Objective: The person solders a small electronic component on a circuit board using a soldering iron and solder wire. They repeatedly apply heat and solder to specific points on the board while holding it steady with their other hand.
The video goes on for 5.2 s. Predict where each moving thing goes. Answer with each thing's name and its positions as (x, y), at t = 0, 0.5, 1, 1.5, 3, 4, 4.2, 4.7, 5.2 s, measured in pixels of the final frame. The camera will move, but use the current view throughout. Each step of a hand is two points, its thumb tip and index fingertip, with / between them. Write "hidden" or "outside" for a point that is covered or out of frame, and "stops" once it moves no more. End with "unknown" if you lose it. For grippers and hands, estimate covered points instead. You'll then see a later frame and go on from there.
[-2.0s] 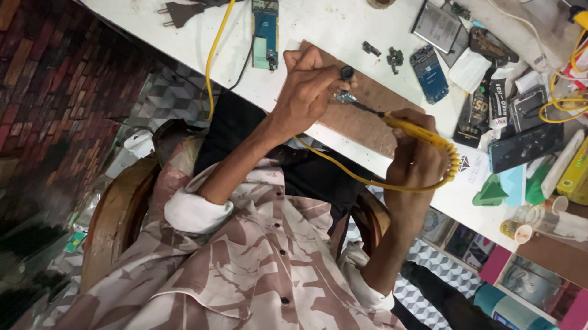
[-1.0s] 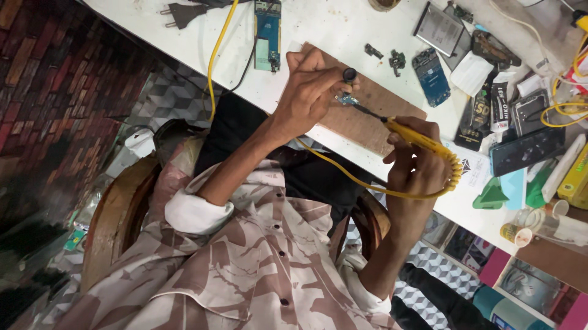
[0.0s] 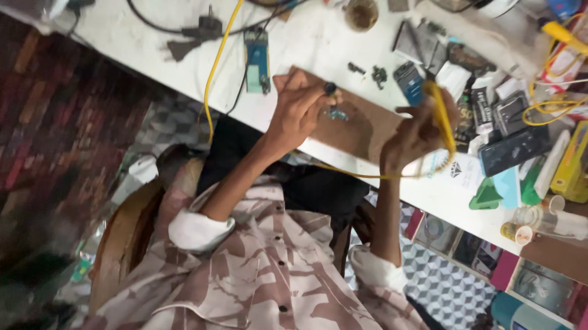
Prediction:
yellow soldering iron: (435, 99) (397, 62) (394, 64) (434, 114) (411, 130) (404, 133) (404, 133) stops
left hand: (325, 97)/(335, 94) (323, 100)/(336, 95) (320, 99)/(335, 95) (322, 93)/(336, 90) (312, 95)/(322, 93) (316, 94)/(330, 93) stops
right hand: (433, 100)/(439, 88) (392, 65)/(396, 49) (391, 65)/(395, 46) (451, 116)/(433, 107) (425, 125)/(414, 125) (421, 129)/(408, 129) (422, 128)/(409, 129) (424, 131)/(411, 132) (428, 131)/(413, 131)

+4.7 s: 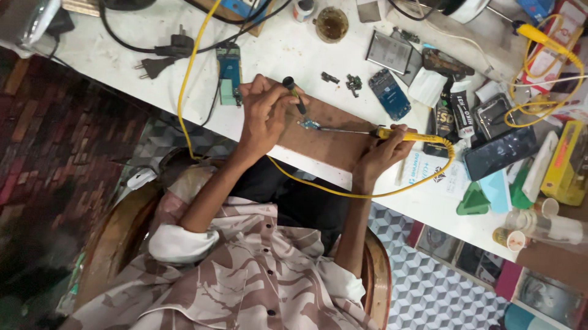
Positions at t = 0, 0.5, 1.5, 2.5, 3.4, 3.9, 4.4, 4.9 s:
yellow soldering iron: (390, 135) (391, 134) (388, 131) (356, 127) (349, 126) (351, 130) (383, 115) (360, 120)
right hand: (406, 128)/(395, 130) (410, 129)/(396, 130) (408, 125)/(396, 127) (338, 122)/(351, 124) (337, 119)/(348, 121) (340, 125)/(366, 117) (360, 113)/(377, 117) (341, 119)/(366, 115)

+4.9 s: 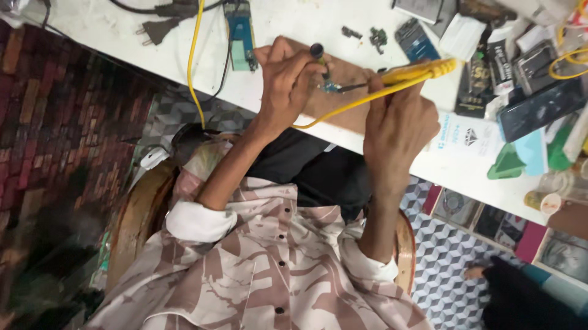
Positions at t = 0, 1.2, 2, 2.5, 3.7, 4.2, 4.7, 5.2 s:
yellow soldering iron: (395, 77) (393, 86) (409, 36) (402, 15) (392, 20) (413, 20) (432, 29) (450, 37)
black and green precision screwdriver: (322, 64) (323, 59) (317, 65) (319, 59) (315, 63) (323, 55) (330, 45) (330, 52)
left hand: (314, 65)/(324, 62) (316, 61)/(325, 65) (309, 61)/(316, 65) (314, 58)/(321, 62) (307, 63)/(317, 68) (318, 56)/(325, 57) (325, 49)/(330, 49) (321, 58)/(331, 56)
right hand: (372, 76)/(402, 70) (378, 82)/(392, 88) (419, 36)/(420, 35) (405, 21)/(401, 14) (394, 31)/(392, 13) (424, 34)/(420, 18) (568, 274)/(534, 264) (580, 240)/(561, 213)

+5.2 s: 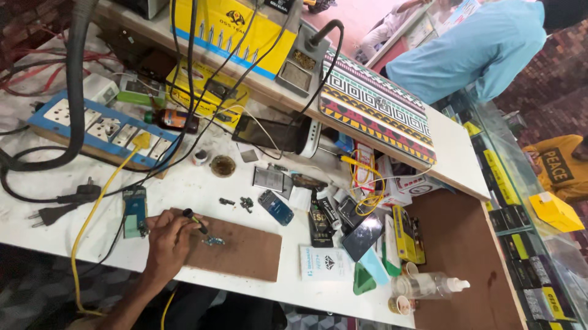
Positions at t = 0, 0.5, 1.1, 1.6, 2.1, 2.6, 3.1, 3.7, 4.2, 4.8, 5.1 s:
yellow soldering iron: (269, 206) (280, 210) (312, 210) (269, 220) (256, 223) (254, 196) (283, 257) (273, 254) stops
black and green precision screwdriver: (198, 223) (195, 225) (228, 200) (197, 231) (195, 232) stops
left hand: (192, 228)/(198, 226) (190, 227)/(197, 225) (217, 203)/(224, 202) (192, 233)/(200, 229) (192, 232)/(196, 234) (188, 236)/(195, 234) (187, 229)/(194, 228) stops
right hand: (365, 308)/(349, 293) (286, 219)/(285, 212) (322, 224)/(315, 213) (281, 226)/(276, 218) (262, 233)/(262, 221) (257, 204)/(257, 194) (306, 257)/(294, 257) (294, 248)/(282, 253) (294, 248)/(281, 253) (292, 248)/(279, 255) (289, 248)/(274, 257)

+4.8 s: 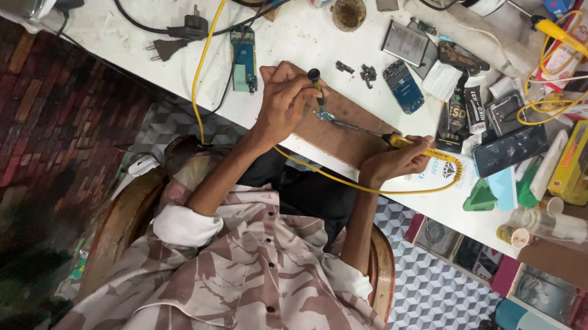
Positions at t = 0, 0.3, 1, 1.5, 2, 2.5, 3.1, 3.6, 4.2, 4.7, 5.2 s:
yellow soldering iron: (398, 141) (399, 142) (384, 139) (370, 136) (377, 136) (377, 135) (372, 140) (374, 146) (401, 73) (385, 55) (388, 56)
black and green precision screwdriver: (317, 88) (318, 89) (320, 90) (319, 92) (317, 87) (318, 93) (317, 91) (317, 91) (316, 90) (317, 99) (321, 102)
left hand: (311, 88)/(321, 90) (310, 88)/(321, 89) (315, 90)/(321, 91) (314, 91)/(320, 94) (310, 91)/(317, 90) (310, 90)/(317, 86) (312, 90)/(321, 89) (311, 93)/(319, 93) (308, 92)/(316, 90) (314, 94)/(320, 94) (313, 102)/(310, 98)
right hand: (431, 141)/(408, 143) (432, 142)/(405, 146) (409, 128)/(385, 139) (376, 124)/(372, 136) (374, 133)/(379, 130) (371, 126)/(370, 132) (363, 138)/(366, 131) (371, 147)/(372, 142) (411, 79)/(406, 77) (387, 62)/(389, 48) (386, 64)/(383, 58)

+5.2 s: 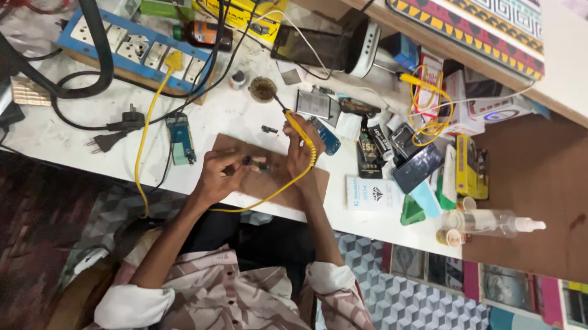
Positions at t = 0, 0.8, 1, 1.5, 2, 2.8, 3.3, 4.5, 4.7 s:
yellow soldering iron: (293, 121) (298, 126) (299, 121) (297, 121) (289, 121) (333, 187) stops
black and green precision screwdriver: (254, 163) (242, 150) (248, 151) (237, 151) (242, 153) (248, 157) (244, 156) (249, 158) (249, 158)
left hand: (248, 164)/(244, 162) (242, 152)/(243, 148) (244, 153)/(247, 148) (236, 150)/(237, 152) (240, 154)/(246, 150) (244, 156)/(249, 153) (242, 156)/(246, 152) (242, 157)/(250, 152) (241, 157)/(251, 153)
right hand: (294, 126)/(290, 122) (300, 132)/(296, 124) (301, 129)/(295, 123) (297, 125)/(295, 114) (291, 128)/(287, 117) (358, 185)/(341, 187) (357, 187)/(341, 187) (354, 183)/(337, 186) (353, 182)/(338, 187)

